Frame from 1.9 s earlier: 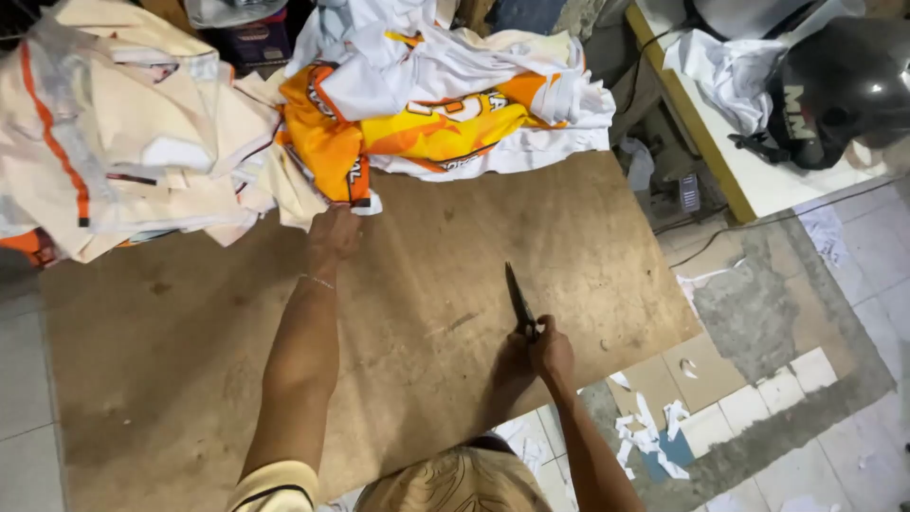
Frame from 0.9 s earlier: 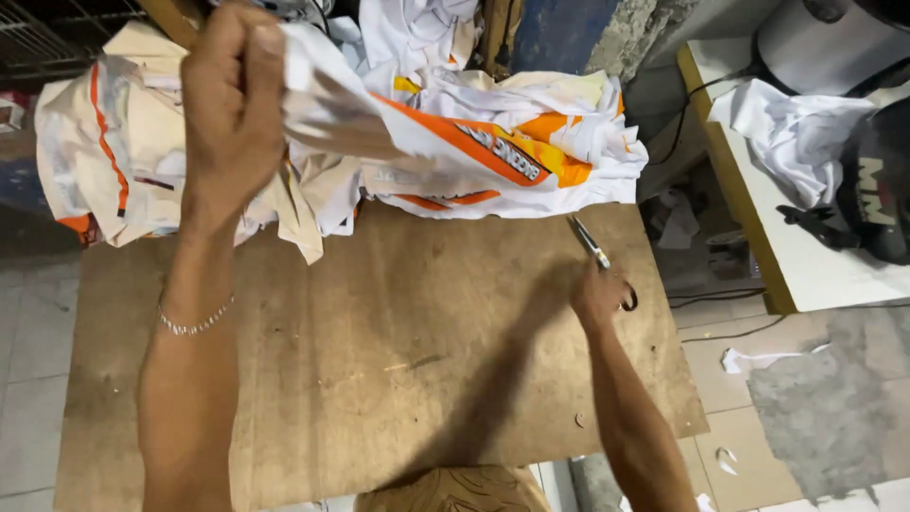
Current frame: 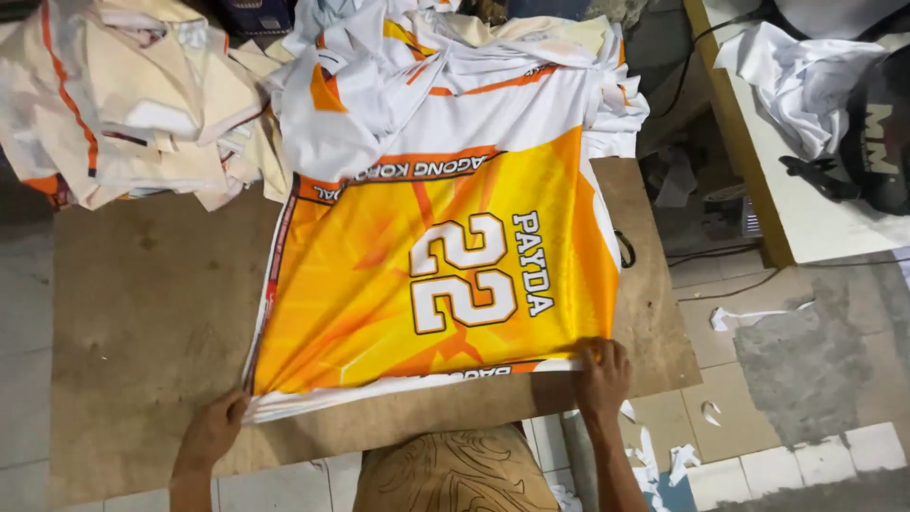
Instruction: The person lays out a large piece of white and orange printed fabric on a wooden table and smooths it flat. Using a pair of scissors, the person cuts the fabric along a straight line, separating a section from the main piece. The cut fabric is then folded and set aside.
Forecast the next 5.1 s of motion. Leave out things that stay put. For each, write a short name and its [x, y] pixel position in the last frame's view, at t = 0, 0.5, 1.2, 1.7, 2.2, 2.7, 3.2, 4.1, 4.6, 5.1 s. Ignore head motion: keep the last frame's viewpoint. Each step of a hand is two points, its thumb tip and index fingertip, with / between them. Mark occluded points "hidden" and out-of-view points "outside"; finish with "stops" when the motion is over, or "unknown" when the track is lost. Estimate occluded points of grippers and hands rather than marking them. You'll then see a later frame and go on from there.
white and orange printed fabric: [441, 220] [410, 260] [399, 307] [395, 283] [405, 244] [411, 272] [401, 267] [387, 258] [380, 269] [378, 278]
left hand: [245, 401]/[250, 400] [183, 475]/[179, 463] outside [173, 353]/[166, 368] [291, 257]/[254, 233] [262, 342]/[263, 310] [297, 260]/[277, 242] [311, 351]/[282, 323] [195, 414]/[186, 417] [187, 425]/[141, 421]
right hand: [582, 363]/[581, 343] [553, 440]/[544, 428] outside [589, 346]/[587, 339] [540, 254]/[560, 231] [519, 294]/[539, 267] [510, 251]/[524, 221] [554, 310]/[571, 288] [582, 384]/[586, 390] [584, 389]/[609, 380]

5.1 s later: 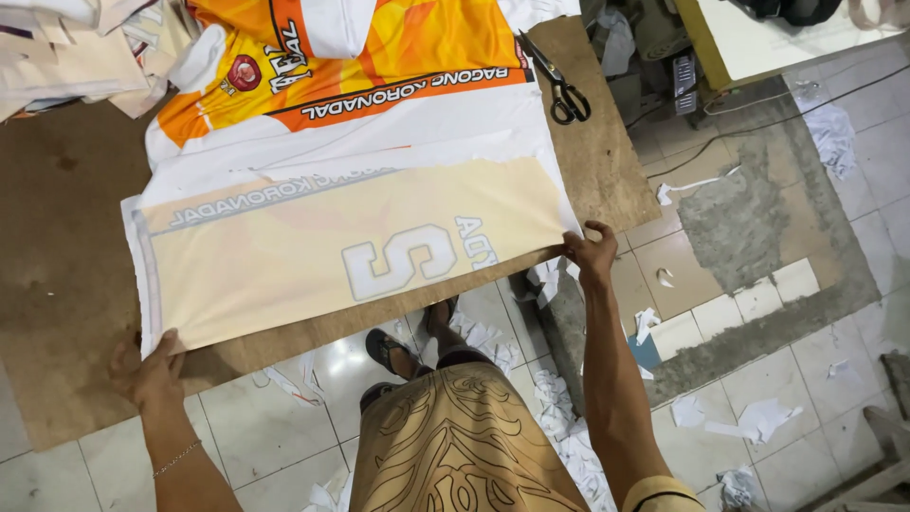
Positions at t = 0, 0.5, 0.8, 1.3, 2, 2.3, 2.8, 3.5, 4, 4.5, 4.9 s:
left hand: [177, 332]/[124, 338] [189, 363]/[160, 363] [173, 364]/[124, 363] [367, 244]/[366, 214] [249, 234]/[243, 213] [249, 236]/[244, 226] [231, 227]/[226, 218] [237, 206]/[233, 197] [138, 234]/[125, 234] [182, 211]/[144, 198] [173, 223]/[124, 202]
right hand: [565, 233]/[587, 223] [568, 249]/[582, 230] [572, 247]/[586, 228] [441, 169]/[437, 134] [493, 161]/[489, 142] [461, 162]/[460, 153] [464, 154]/[461, 146] [454, 142]/[460, 137] [409, 201]/[420, 174] [407, 212]/[424, 178] [409, 219]/[430, 180]

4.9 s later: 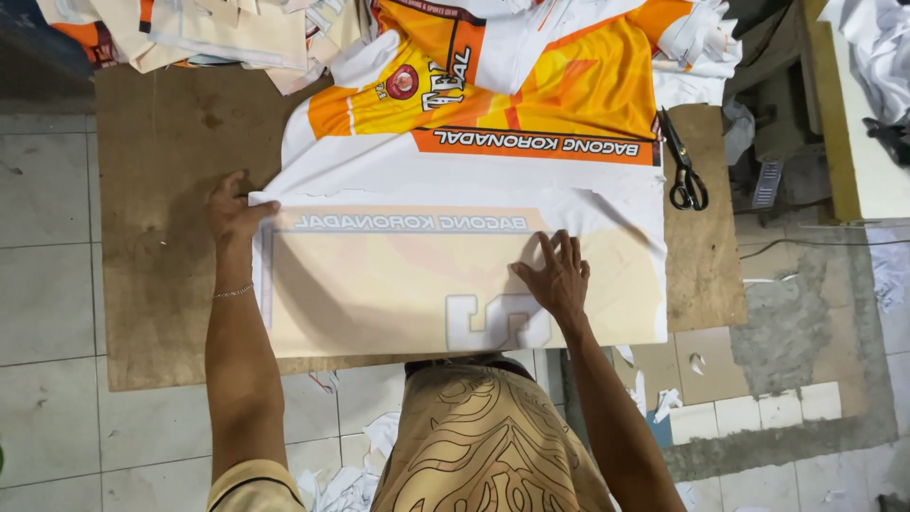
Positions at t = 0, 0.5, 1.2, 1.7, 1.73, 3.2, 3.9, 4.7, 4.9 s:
white and orange printed fabric: [469, 178] [466, 185] [477, 168] [505, 178] [507, 178] [479, 176] [480, 156] [485, 170] [484, 170]
left hand: [280, 203]/[241, 171] [362, 212]/[345, 188] [610, 194]/[609, 182] [605, 245]/[608, 243] [608, 239]/[611, 236] [425, 181]/[396, 157] [391, 278]/[338, 279] [330, 323]/[298, 335] [332, 317]/[293, 335]
right hand: [511, 265]/[539, 233] [514, 271]/[533, 237] [636, 289]/[669, 265] [633, 294]/[664, 268] [633, 294]/[665, 269] [610, 223]/[618, 176] [661, 280]/[664, 285] [653, 291]/[670, 283] [655, 295]/[668, 287]

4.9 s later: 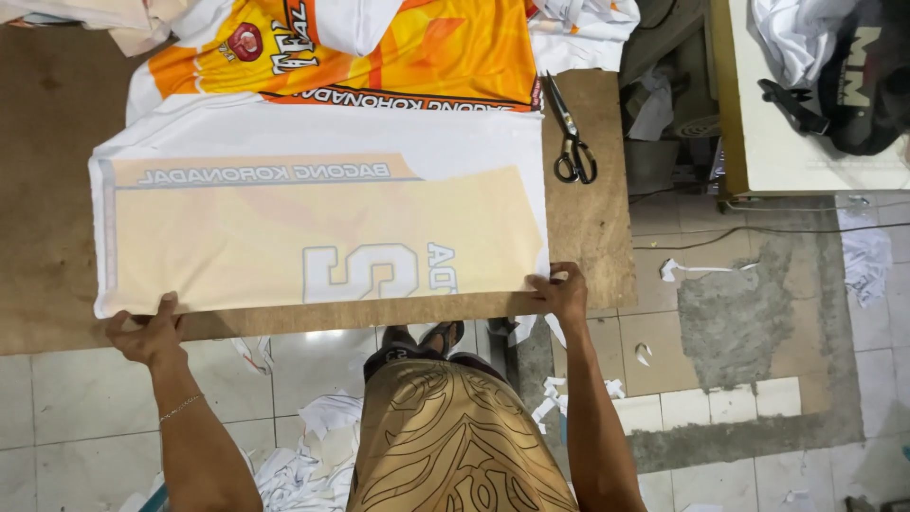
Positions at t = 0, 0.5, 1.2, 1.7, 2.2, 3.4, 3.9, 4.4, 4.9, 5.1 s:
black-handled scissors: [569, 131] [569, 131] [569, 131] [569, 131] [569, 131] [569, 138] [572, 178] [550, 358] [548, 325] [548, 325]
white and orange printed fabric: [330, 139] [338, 130] [337, 145] [338, 148] [339, 148] [334, 148] [356, 155] [371, 153] [385, 160] [385, 157]
left hand: [171, 294]/[126, 311] [207, 237]/[173, 237] [237, 159]/[234, 151] [220, 162]/[215, 155] [215, 160]/[211, 158] [468, 247]/[461, 223] [510, 282]/[503, 253] [515, 283]/[505, 250] stops
right hand: [530, 278]/[550, 270] [473, 266]/[492, 229] [478, 150]/[481, 149] [519, 142]/[526, 141] [528, 139]/[534, 142] [575, 178]/[580, 165] [555, 212]/[572, 202] [531, 388]/[551, 375] [526, 353]/[544, 350] [528, 354]/[544, 353]

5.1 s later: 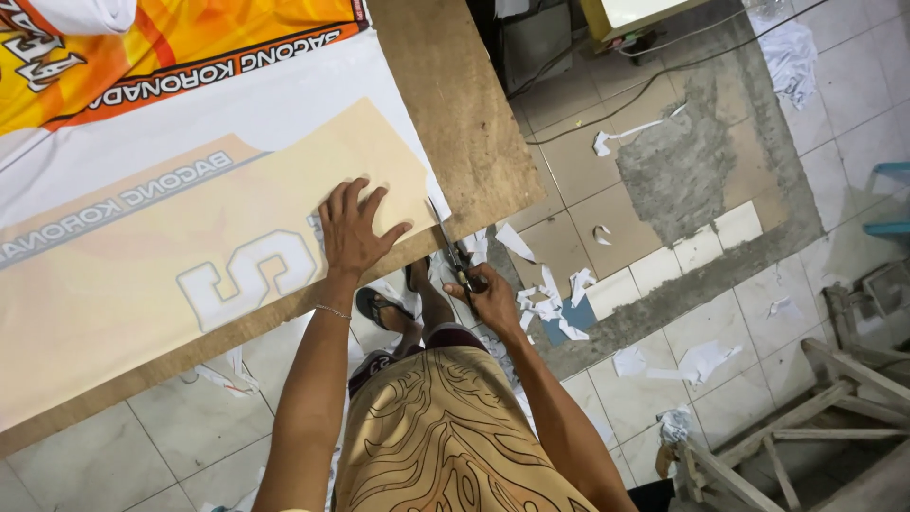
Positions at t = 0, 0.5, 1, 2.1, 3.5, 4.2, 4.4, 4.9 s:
black-handled scissors: [452, 250] [444, 237] [428, 233] [446, 191] [432, 162] [402, 132] [399, 127] [483, 79]
white and orange printed fabric: [185, 135] [182, 137] [182, 131] [168, 130] [148, 111] [151, 117] [157, 115] [147, 122]
left hand: [409, 225]/[384, 190] [409, 224]/[383, 192] [400, 215]/[383, 193] [396, 212]/[383, 190] [404, 218]/[382, 190] [404, 219]/[382, 188] [404, 219]/[383, 188] [427, 204]/[402, 181]
right hand: [444, 286]/[465, 279] [433, 270]/[456, 260] [401, 254]/[428, 262] [465, 233]/[467, 211] [456, 199]/[453, 191] [396, 171]/[426, 162] [395, 168]/[417, 160] [508, 84]/[496, 85]

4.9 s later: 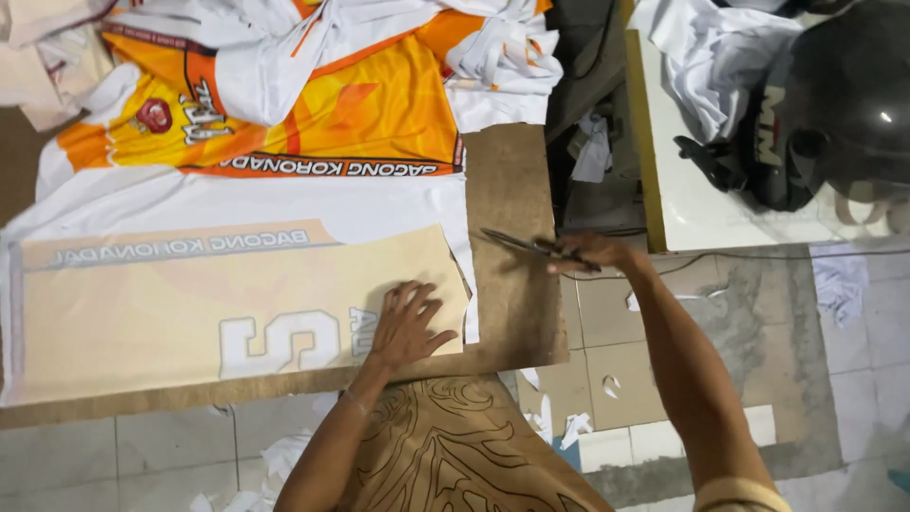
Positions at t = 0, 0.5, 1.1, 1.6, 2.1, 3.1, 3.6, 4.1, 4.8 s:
black-handled scissors: [540, 249] [493, 214] [483, 213] [480, 211] [474, 210] [451, 219] [421, 230] [404, 249] [356, 268]
white and orange printed fabric: [256, 199] [244, 198] [247, 201] [248, 197] [244, 200] [232, 211] [227, 206] [240, 200] [240, 204]
left hand: [455, 333]/[440, 303] [484, 325]/[471, 284] [486, 320]/[475, 284] [486, 317]/[478, 282] [493, 317]/[483, 271] [489, 323]/[481, 272] [487, 333]/[483, 281] [346, 288]/[331, 269] [343, 302]/[320, 271]
right hand: [561, 259]/[550, 251] [513, 234]/[515, 218] [502, 230]/[505, 218] [497, 227]/[494, 203] [497, 225]/[492, 202] [475, 238]/[470, 216] [443, 257]/[442, 225] [412, 284]/[431, 250] [343, 309]/[381, 288]

